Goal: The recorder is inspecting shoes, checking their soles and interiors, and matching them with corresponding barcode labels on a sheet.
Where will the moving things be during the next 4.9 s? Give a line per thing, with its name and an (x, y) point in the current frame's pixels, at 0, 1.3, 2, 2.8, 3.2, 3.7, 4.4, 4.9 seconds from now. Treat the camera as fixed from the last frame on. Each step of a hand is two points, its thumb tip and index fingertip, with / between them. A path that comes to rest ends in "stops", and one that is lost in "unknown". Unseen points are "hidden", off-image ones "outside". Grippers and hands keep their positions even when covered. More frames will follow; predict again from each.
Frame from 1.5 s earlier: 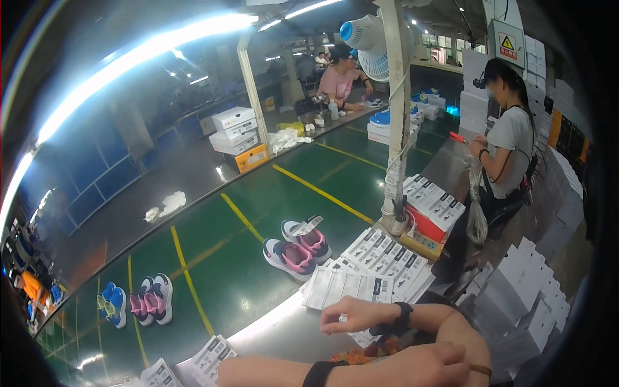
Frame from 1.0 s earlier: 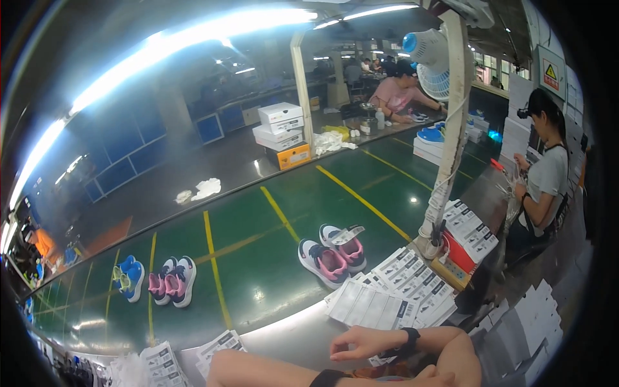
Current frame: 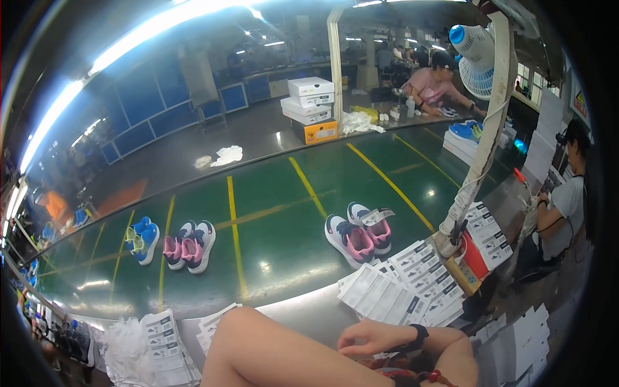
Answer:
navy and pink sneaker (left shoe): (178, 246) (178, 246) (178, 246) (178, 246) (178, 246) (178, 246) (178, 246) (214, 236)
navy and pink sneaker (right shoe): (199, 247) (199, 247) (199, 247) (199, 247) (199, 247) (199, 247) (199, 247) (238, 240)
right hand: (344, 352)/(343, 351) (364, 361)/(357, 354) outside unknown

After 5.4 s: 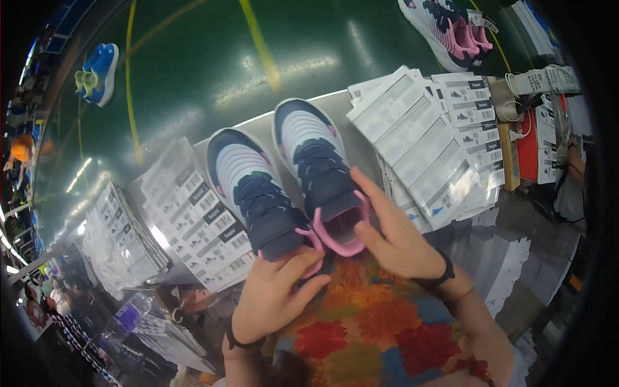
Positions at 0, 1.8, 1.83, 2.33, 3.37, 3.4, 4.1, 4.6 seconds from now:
navy and pink sneaker (left shoe): (256, 198) (276, 177) (273, 177) (244, 150) (256, 67) stops
navy and pink sneaker (right shoe): (321, 174) (337, 164) (339, 163) (360, 126) (299, 29) stops
left hand: (321, 280)/(313, 262) (272, 209)/(272, 158) (273, 208)/(275, 155) (236, 78)/(208, 24) (221, 255)/(196, 211) (222, 254)/(196, 211) (226, 252)/(196, 211) unknown
right hand: (363, 233)/(360, 181) (368, 180)/(340, 137) (373, 176)/(346, 133) (372, 168)/(356, 147) (258, 221)/(251, 196) (257, 221)/(247, 195) (252, 211)/(233, 185) (251, 221)/(239, 206)

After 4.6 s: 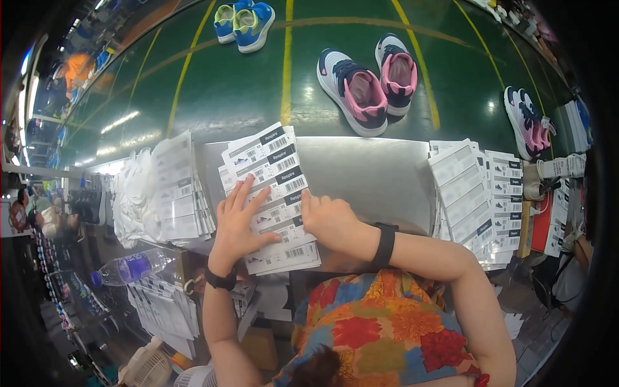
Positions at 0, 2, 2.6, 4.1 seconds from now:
dark green pen: hidden (547, 184) (547, 184) (485, 168)
barcode label for pink sneakers: (278, 204) (469, 80) stops
right hand: (314, 216)/(309, 199) (441, 127)/(432, 125) (528, 160)/(537, 158) (449, 157)/(457, 165)

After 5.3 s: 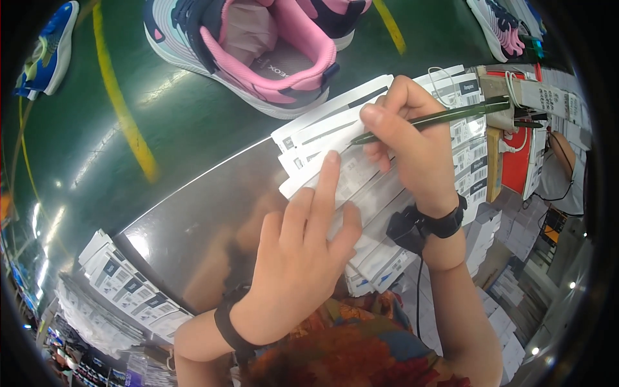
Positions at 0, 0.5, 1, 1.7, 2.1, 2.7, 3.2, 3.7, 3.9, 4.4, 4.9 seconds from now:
blue and lime sneaker (left shoe): hidden hidden hidden hidden hidden hidden hidden (32, 98) (37, 216) (214, 310) (234, 358)
blue and lime sneaker (right shoe): (54, 50) (54, 50) (54, 50) (54, 50) (54, 50) (54, 50) (54, 50) (83, 40) (119, 205) (278, 285) (297, 334)
dark green pen: (431, 119) (436, 111) (493, 221) (547, 168) (524, 121) hidden hidden hidden hidden (533, 117) (533, 117)
left hand: (334, 249)/(340, 208) (340, 253)/(339, 213) (347, 277)/(341, 270) (296, 275)/(286, 253) (299, 265)/(287, 219) (158, 182)/(127, 125) unknown
right hand: (361, 111)/(387, 128) (379, 98)/(389, 122) (444, 185)/(444, 150) (557, 160)/(561, 161) (528, 123)/(531, 114) (386, 230)/(393, 197) (351, 233)/(359, 192) (345, 253)/(357, 212) (340, 278)/(356, 234) (332, 315)/(326, 291) (294, 334)/(287, 335)

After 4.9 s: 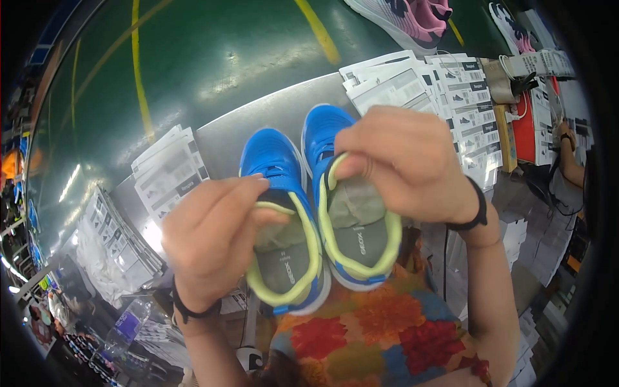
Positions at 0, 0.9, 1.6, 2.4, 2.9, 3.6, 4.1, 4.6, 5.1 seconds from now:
blue and lime sneaker (left shoe): (280, 223) (266, 172) (274, 195) (214, 121) (227, 29) (276, 5) stops
blue and lime sneaker (right shoe): (348, 198) (326, 150) (354, 156) (346, 88) outside (352, 0) stops
barcode label for blue sneakers: (440, 187) (440, 187) hidden hidden hidden (427, 185) (494, 172) (361, 160) outside
mostly peeled label sheet: (397, 99) (397, 99) (397, 99) (397, 99) (397, 99) (425, 142) (445, 144) (415, 112) (412, 153)
left hand: (268, 207)/(259, 186) (274, 215)/(281, 192) (258, 234)/(245, 161) (229, 90)/(224, 73) (201, 52)/(193, 44) (398, 181)/(402, 158) (426, 226)/(435, 167) (294, 162)/(337, 164) (382, 138)/(359, 147)
right hand: (351, 161)/(347, 148) (350, 188)/(350, 162) (393, 187)/(385, 123) (342, 122)/(323, 95) (330, 21)/(318, 16) (414, 209)/(417, 207) (477, 210)/(487, 200) (414, 132)/(416, 122) outside

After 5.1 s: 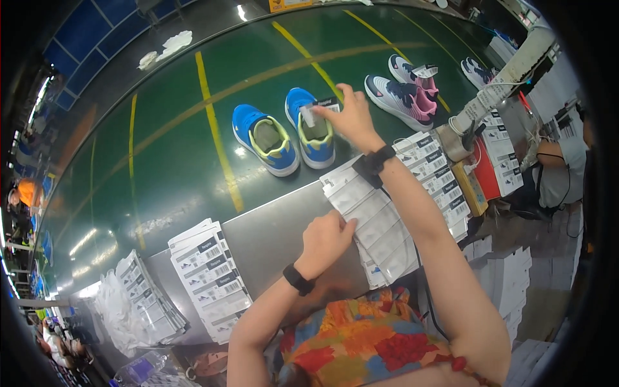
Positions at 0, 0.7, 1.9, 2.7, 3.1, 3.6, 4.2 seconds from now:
mostly peeled label sheet: (375, 227) (412, 229) (379, 240) stops
left hand: (352, 222)/(338, 231) (373, 220)/(375, 215) (340, 204)/(330, 171) (311, 220)/(333, 209) (285, 186)/(314, 182) (290, 187)/(310, 185) (299, 191)/(314, 188)
right hand: (320, 114)/(338, 101) (426, 248)/(433, 219) (396, 252)/(406, 226) (386, 160)/(390, 154) (390, 158)/(391, 151) (466, 147)/(465, 144) (471, 119)/(472, 120)

